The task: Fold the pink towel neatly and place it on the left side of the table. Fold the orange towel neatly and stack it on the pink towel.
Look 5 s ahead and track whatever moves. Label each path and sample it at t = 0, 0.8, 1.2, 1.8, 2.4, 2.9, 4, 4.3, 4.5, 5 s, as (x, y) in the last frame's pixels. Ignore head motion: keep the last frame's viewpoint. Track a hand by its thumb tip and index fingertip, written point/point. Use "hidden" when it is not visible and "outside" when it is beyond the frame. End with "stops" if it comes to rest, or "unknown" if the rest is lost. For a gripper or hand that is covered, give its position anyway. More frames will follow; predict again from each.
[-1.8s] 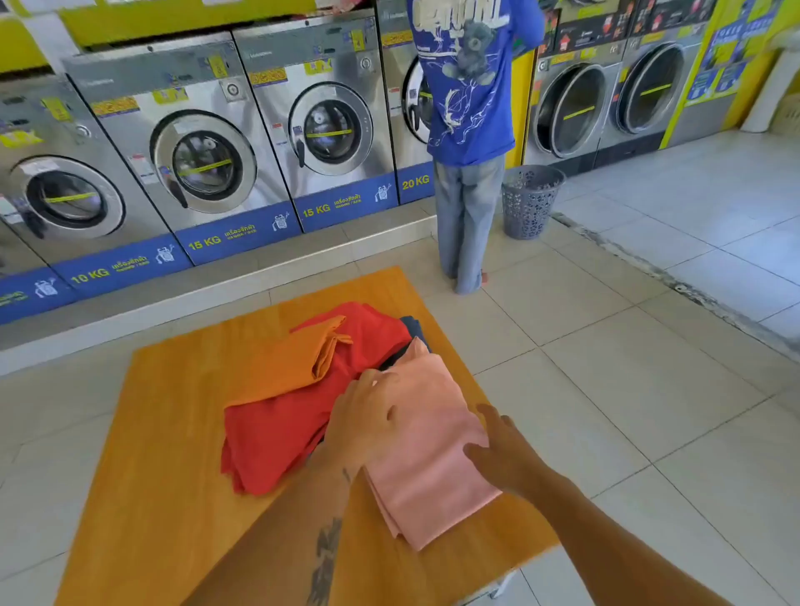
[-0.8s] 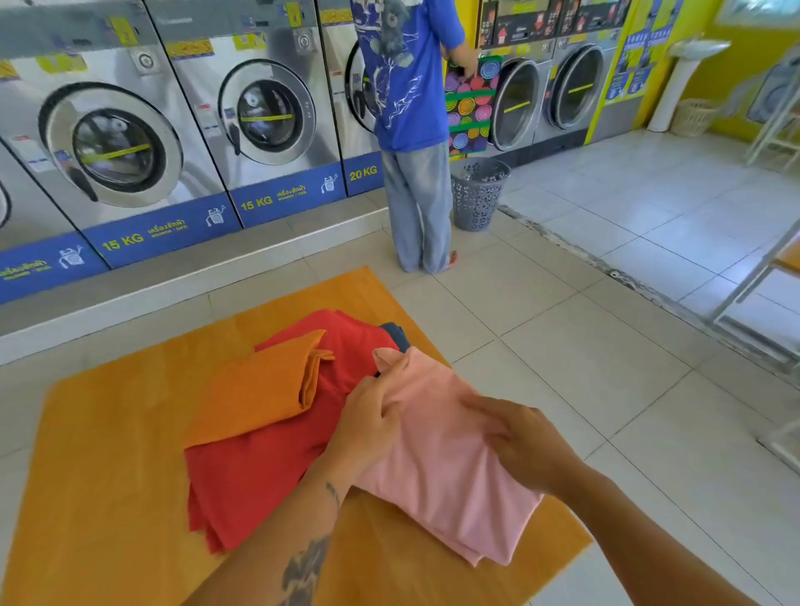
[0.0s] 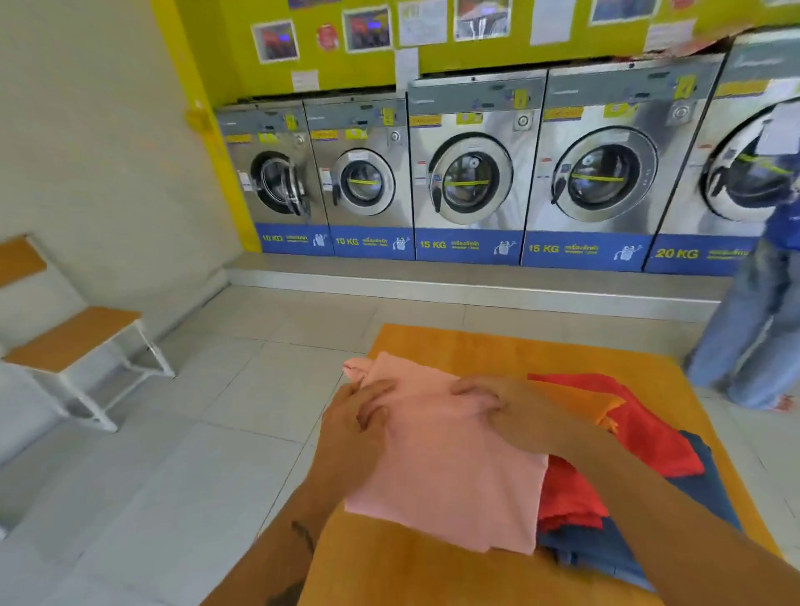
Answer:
folded pink cloth: (440, 456) (412, 362) (418, 352) stops
folded orange cloth: (581, 402) (581, 402) (581, 402) (521, 412) (529, 409) (530, 416) (516, 415) (506, 400) (494, 400) (447, 369)
left hand: (381, 410)/(399, 385) (387, 368)/(392, 344) (397, 359)/(398, 339) (442, 377)/(453, 363) (470, 403)/(478, 384) (472, 391)/(471, 399) (463, 419)/(494, 398) (464, 392)/(484, 375) (454, 398)/(473, 377) (392, 372)/(405, 340)
right hand: (499, 412)/(452, 394) (420, 382)/(420, 354) (440, 377)/(430, 346) (552, 405)/(560, 387) (581, 402)/(576, 377) (573, 407)/(605, 397) (564, 416)/(580, 381) (571, 414)/(555, 384) (559, 416)/(539, 388) (502, 368)/(492, 338)

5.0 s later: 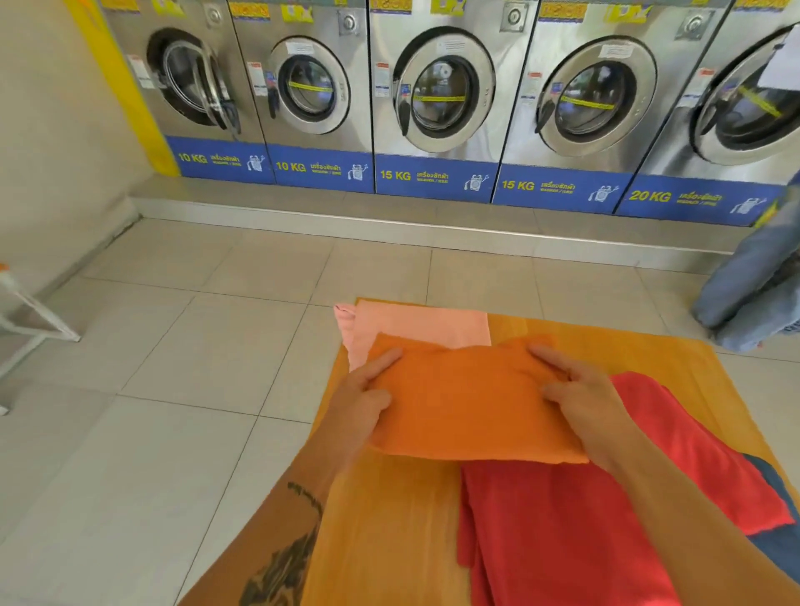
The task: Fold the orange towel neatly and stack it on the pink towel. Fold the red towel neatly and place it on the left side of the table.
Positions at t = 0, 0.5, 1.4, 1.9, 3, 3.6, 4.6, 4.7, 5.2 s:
folded orange cloth: (472, 402) (413, 338) stops
folded red cloth: (562, 537) (562, 537) (545, 547) (579, 561) (420, 488) stops
folded red cloth: (694, 450) (694, 450) (694, 450) (694, 450) (694, 450) (628, 448) (632, 450) (624, 458) (424, 589)
left hand: (386, 400)/(402, 349) (357, 356)/(363, 321) (505, 512)/(528, 459) (474, 525)/(523, 503) (349, 447)/(366, 417) (543, 414)/(557, 386) (626, 405)/(652, 381) (619, 420)/(637, 387) outside/(364, 534)
right hand: (543, 391)/(527, 345) (470, 367)/(475, 337) (597, 523)/(579, 456) (624, 537)/(587, 479) (474, 464)/(478, 422) (740, 514)/(752, 466) (734, 476)/(738, 424) (726, 473)/(718, 419) (497, 577)/(475, 517)

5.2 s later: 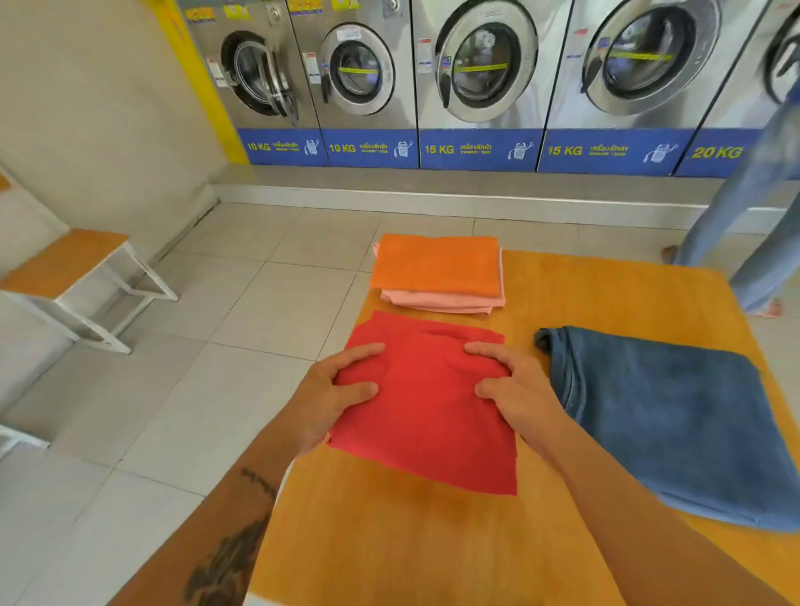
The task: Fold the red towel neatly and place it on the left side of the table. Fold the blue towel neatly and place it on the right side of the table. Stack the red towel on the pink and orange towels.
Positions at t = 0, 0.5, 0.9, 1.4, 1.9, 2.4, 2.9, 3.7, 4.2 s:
folded red cloth: (428, 402) (382, 493) (388, 472) stops
folded blue jeans: (669, 419) (669, 419) (669, 419) (669, 419) (672, 394) (643, 301) stops
left hand: (380, 387)/(384, 347) (318, 462)/(337, 437) (456, 383)/(474, 360) (612, 405)/(613, 378) (631, 375)/(622, 338) (615, 285)/(598, 262) (587, 299)/(583, 274) (409, 334)/(422, 321) (376, 333)/(384, 312)
right hand: (477, 388)/(462, 346) (446, 473)/(446, 431) (613, 437)/(617, 399) outside (716, 413)/(727, 362) (687, 312)/(698, 283) (706, 330)/(710, 302) (577, 363)/(570, 343) (494, 347)/(524, 335)

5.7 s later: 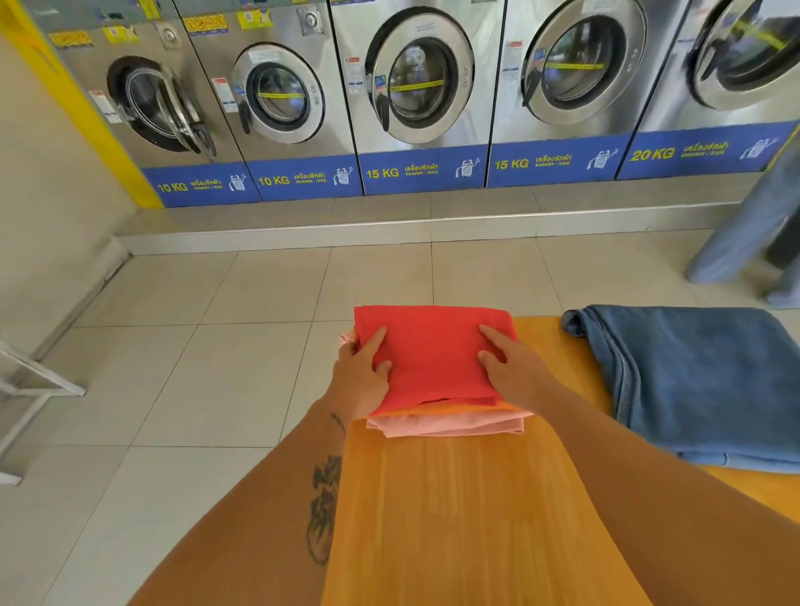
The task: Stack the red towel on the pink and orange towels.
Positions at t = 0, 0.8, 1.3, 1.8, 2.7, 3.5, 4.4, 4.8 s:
folded red cloth: hidden outside outside outside (458, 577) (437, 348) (435, 346) (444, 348)
left hand: (387, 359)/(382, 328) outside outside/(392, 568) (387, 587)/(367, 509) (403, 549)/(382, 481) (386, 328)/(384, 298) (449, 330)/(460, 302) (450, 328)/(461, 300)
right hand: (481, 347)/(481, 321) outside outside/(503, 586) (525, 574)/(552, 503) (511, 554)/(502, 485) (482, 326)/(486, 286) (499, 346)/(508, 352) (509, 342)/(514, 355)

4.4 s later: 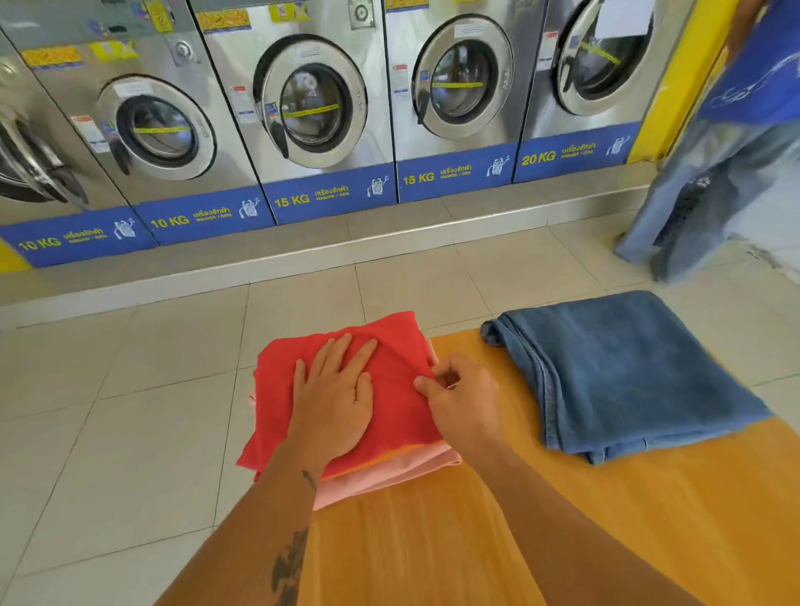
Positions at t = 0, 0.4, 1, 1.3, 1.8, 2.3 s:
left hand: (364, 372)/(372, 337) (364, 369)/(372, 334) (365, 369)/(373, 337) (361, 364)/(368, 335) (261, 417)/(281, 405) (311, 360)/(315, 343)
right hand: (418, 378)/(427, 385) (428, 371)/(435, 385) (415, 340)/(418, 353) (438, 339)/(429, 313) (353, 370)/(359, 331) (350, 356)/(349, 332)

